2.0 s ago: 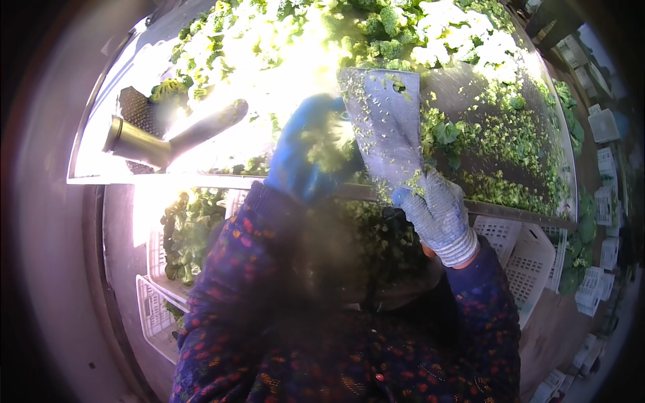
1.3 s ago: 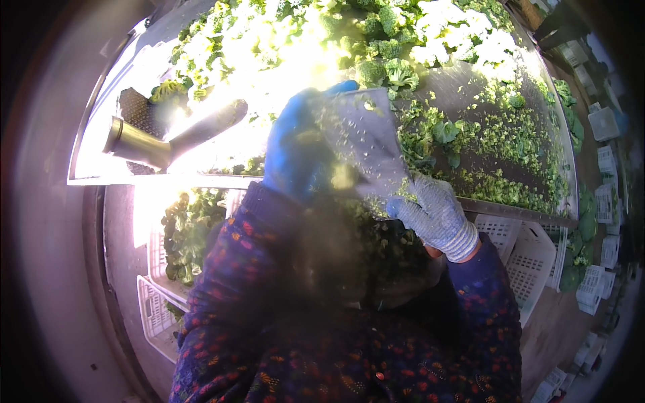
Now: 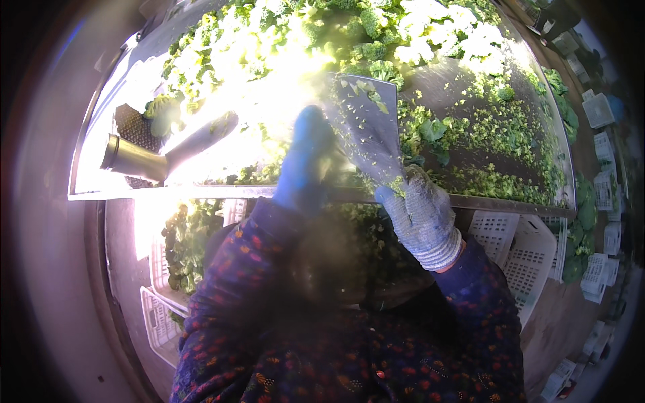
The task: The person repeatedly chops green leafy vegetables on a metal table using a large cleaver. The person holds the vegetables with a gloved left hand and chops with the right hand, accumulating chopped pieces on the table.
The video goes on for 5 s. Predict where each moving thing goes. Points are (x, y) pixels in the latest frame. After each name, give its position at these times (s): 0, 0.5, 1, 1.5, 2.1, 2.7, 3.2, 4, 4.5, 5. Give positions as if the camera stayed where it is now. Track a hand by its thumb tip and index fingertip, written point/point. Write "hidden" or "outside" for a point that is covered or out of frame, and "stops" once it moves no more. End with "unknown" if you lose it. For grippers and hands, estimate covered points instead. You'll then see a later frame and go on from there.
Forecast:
steel cleaver with wooden handle: (370, 131) (373, 127) (350, 133) (472, 97) (457, 99) (392, 119) (374, 127) (357, 136) (350, 151) (375, 144)
broccoli floret: hidden hidden hidden hidden (340, 80) (344, 143) (326, 150) (320, 155) (326, 167) (303, 144)
left hand: (352, 167)/(331, 111) (360, 170)/(354, 123) (360, 171)/(361, 141) (190, 195)/(176, 166) (335, 74)/(342, 66) (354, 152)/(342, 108) (332, 136)/(330, 113) (337, 147)/(325, 108) (347, 153)/(323, 108) (292, 118)/(306, 100)
right hand: (379, 194)/(387, 167) (378, 192)/(391, 169) (371, 196)/(381, 174) (455, 141)/(458, 119) (447, 142)/(444, 123) (392, 176)/(392, 148) (386, 192)/(384, 178) (377, 204)/(377, 188) (358, 210)/(362, 184) (387, 204)/(384, 178)

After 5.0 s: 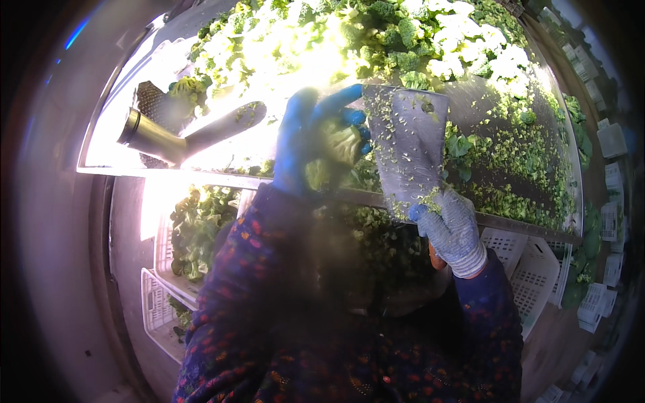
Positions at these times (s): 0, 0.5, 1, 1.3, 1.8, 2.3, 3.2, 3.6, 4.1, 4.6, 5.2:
steel cleaver with wooden handle: (408, 153) (389, 155) (354, 175) (413, 133) (387, 134) (476, 117) (422, 125) (405, 134) (379, 160) (460, 128) (454, 125)
broccoli floret: (338, 144) (349, 166) (357, 173) (372, 162) (368, 172) (188, 206) hidden hidden hidden hidden hidden
broccoli floret: hidden hidden hidden hidden hidden hidden (354, 116) (362, 156) (347, 169) hidden hidden
left hand: (331, 116)/(344, 101) (345, 129)/(367, 124) (385, 168)/(380, 136) (361, 153)/(364, 127) (381, 179)/(383, 148) (196, 209)/(182, 177) (348, 136)/(364, 99) (354, 144)/(367, 117) (338, 133)/(377, 129) (219, 210)/(202, 187) (372, 73)/(366, 62)
right hand: (413, 213)/(413, 188) (408, 208)/(415, 189) (395, 215)/(399, 199) (409, 202)/(418, 166) (400, 202)/(408, 175) (458, 174)/(458, 150) (419, 181)/(422, 163) (404, 193)/(409, 165) (402, 212)/(392, 182) (452, 179)/(449, 158) (453, 173)/(445, 150)

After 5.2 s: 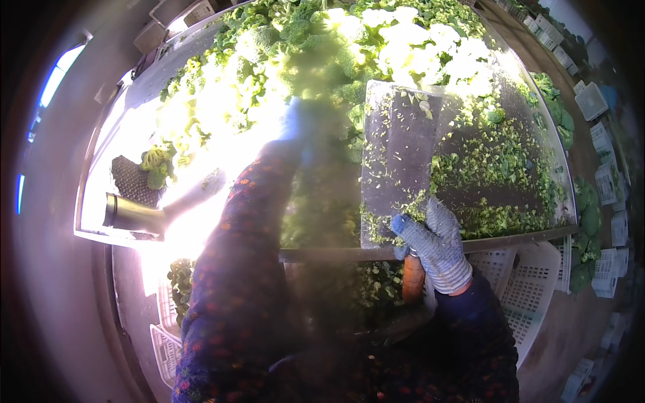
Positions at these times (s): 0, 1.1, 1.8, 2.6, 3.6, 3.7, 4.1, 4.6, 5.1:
steel cleaver with wooden handle: (397, 166) (367, 194) (351, 205) (424, 184) (367, 247) (356, 252) (340, 260) (368, 256) (337, 267)
broccoli floret: hidden (322, 219) (308, 225) (337, 247) (336, 297) (338, 308) (338, 310) (320, 297) (318, 305)
left hand: (320, 114)/(313, 104) (268, 210)/(318, 181) (269, 200)/(309, 179) (287, 230)/(337, 224) (333, 308)/(331, 253) (335, 317)/(335, 270) (323, 316)/(331, 265) (323, 327)/(314, 242) (324, 325)/(325, 263)
right hand: (399, 222)/(394, 194) (370, 237)/(367, 217) (358, 245)/(355, 224) (424, 217)/(424, 195) (382, 301)/(374, 272) (382, 302)/(372, 275) (371, 314)/(359, 273) (390, 310)/(376, 269) (371, 318)/(358, 279)

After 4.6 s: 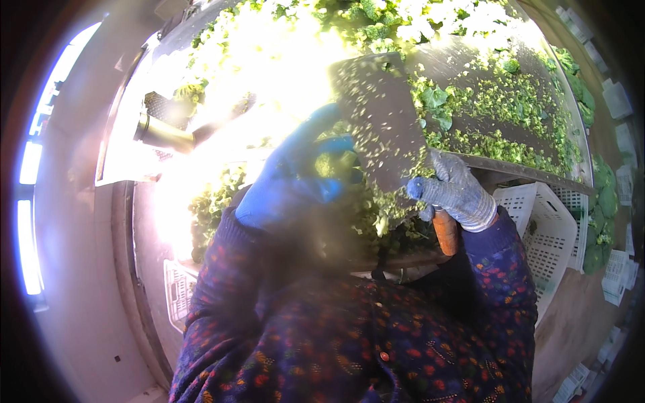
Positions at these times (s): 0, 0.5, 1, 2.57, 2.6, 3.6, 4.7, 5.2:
steel cleaver with wooden handle: (383, 136) (354, 155) (338, 186) (413, 95) (411, 93) (381, 97) (367, 111) (353, 108)
broccoli floret: (336, 165) (333, 188) (242, 191) hidden hidden hidden hidden hidden
broccoli floret: hidden hidden hidden (361, 104) (360, 103) (337, 109) (331, 115) (335, 125)
left hand: (336, 193)/(335, 118) (337, 209)/(344, 149) (248, 208)/(245, 154) (352, 92)/(356, 80) (350, 91)/(355, 80) (346, 105)/(344, 72) (342, 101)/(334, 80) (322, 94)/(340, 84)
right hand: (404, 188)/(392, 157) (386, 208)/(374, 174) (396, 223)/(383, 205) (406, 137)/(406, 123) (406, 136)/(406, 122) (377, 148)/(379, 133) (366, 144)/(369, 120) (356, 153)/(359, 138)

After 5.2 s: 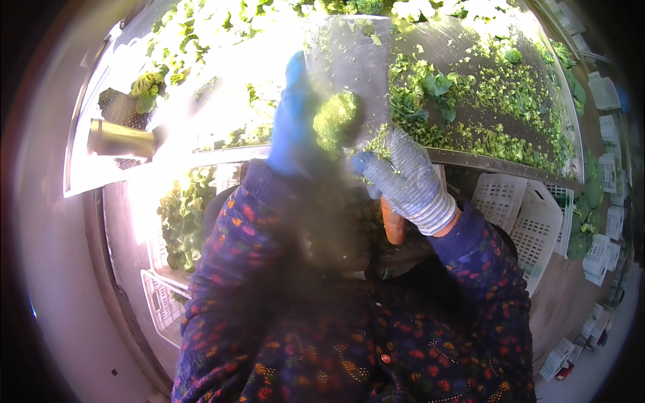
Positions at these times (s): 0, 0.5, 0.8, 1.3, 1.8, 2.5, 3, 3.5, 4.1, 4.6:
steel cleaver with wooden handle: (352, 99) (404, 86) (373, 80) (350, 95) (344, 82) (441, 68) (442, 70) (421, 70) (410, 60) (343, 119)
broccoli floret: (328, 119) (307, 83) (319, 105) (332, 123) (335, 114) hidden hidden hidden hidden hidden
broccoli floret: hidden hidden hidden hidden hidden hidden hidden hidden (343, 89) (299, 96)
left hand: (312, 80)/(332, 67) (289, 66)/(309, 57) (298, 78)/(321, 67) (328, 98)/(333, 81) (360, 109)/(349, 77) (164, 208)/(146, 184) outside (306, 41)/(304, 14) (338, 77)/(342, 56) (261, 52)/(298, 53)
right hand: (355, 156)/(357, 135) (399, 158)/(402, 129) (384, 152)/(387, 105) (364, 160)/(374, 137) (368, 149)/(382, 128) (435, 114)/(431, 91) (431, 114)/(434, 103) (416, 121)/(413, 102) (406, 114)/(410, 87) (350, 170)/(353, 136)

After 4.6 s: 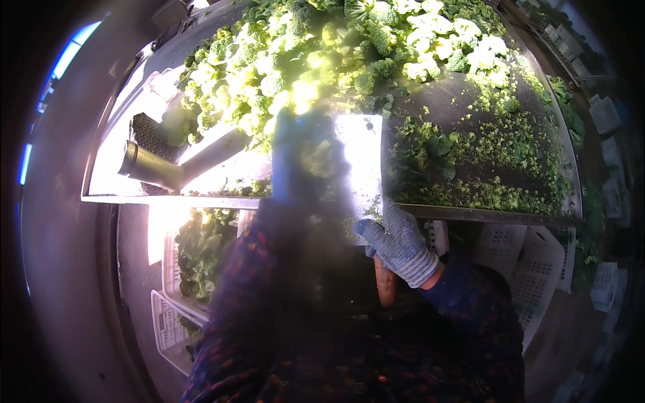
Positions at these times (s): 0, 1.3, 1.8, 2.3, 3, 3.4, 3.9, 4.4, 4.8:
steel cleaver with wooden handle: (357, 179) (368, 160) (348, 184) (379, 164) (367, 176) (414, 147) (389, 150) (363, 158) (397, 148)
broccoli floret: (321, 159) (337, 176) (325, 189) (329, 167) (325, 177) (320, 173) (336, 155) (334, 175) (328, 162)
left hand: (291, 118)/(321, 119) (332, 150)/(338, 138) (308, 134)/(332, 127) (342, 163)/(330, 120) (309, 133)/(326, 122) (301, 116)/(340, 114) (316, 129)/(335, 129) (340, 168)/(334, 132) (313, 141)/(326, 128)
right hand: (361, 225)/(364, 195) (374, 209)/(373, 183) (375, 232)/(368, 205) (381, 216)/(380, 199) (382, 223)/(384, 205) (403, 215)/(405, 190) (394, 204)/(396, 198) (376, 221)/(379, 202) (394, 206)/(394, 183)

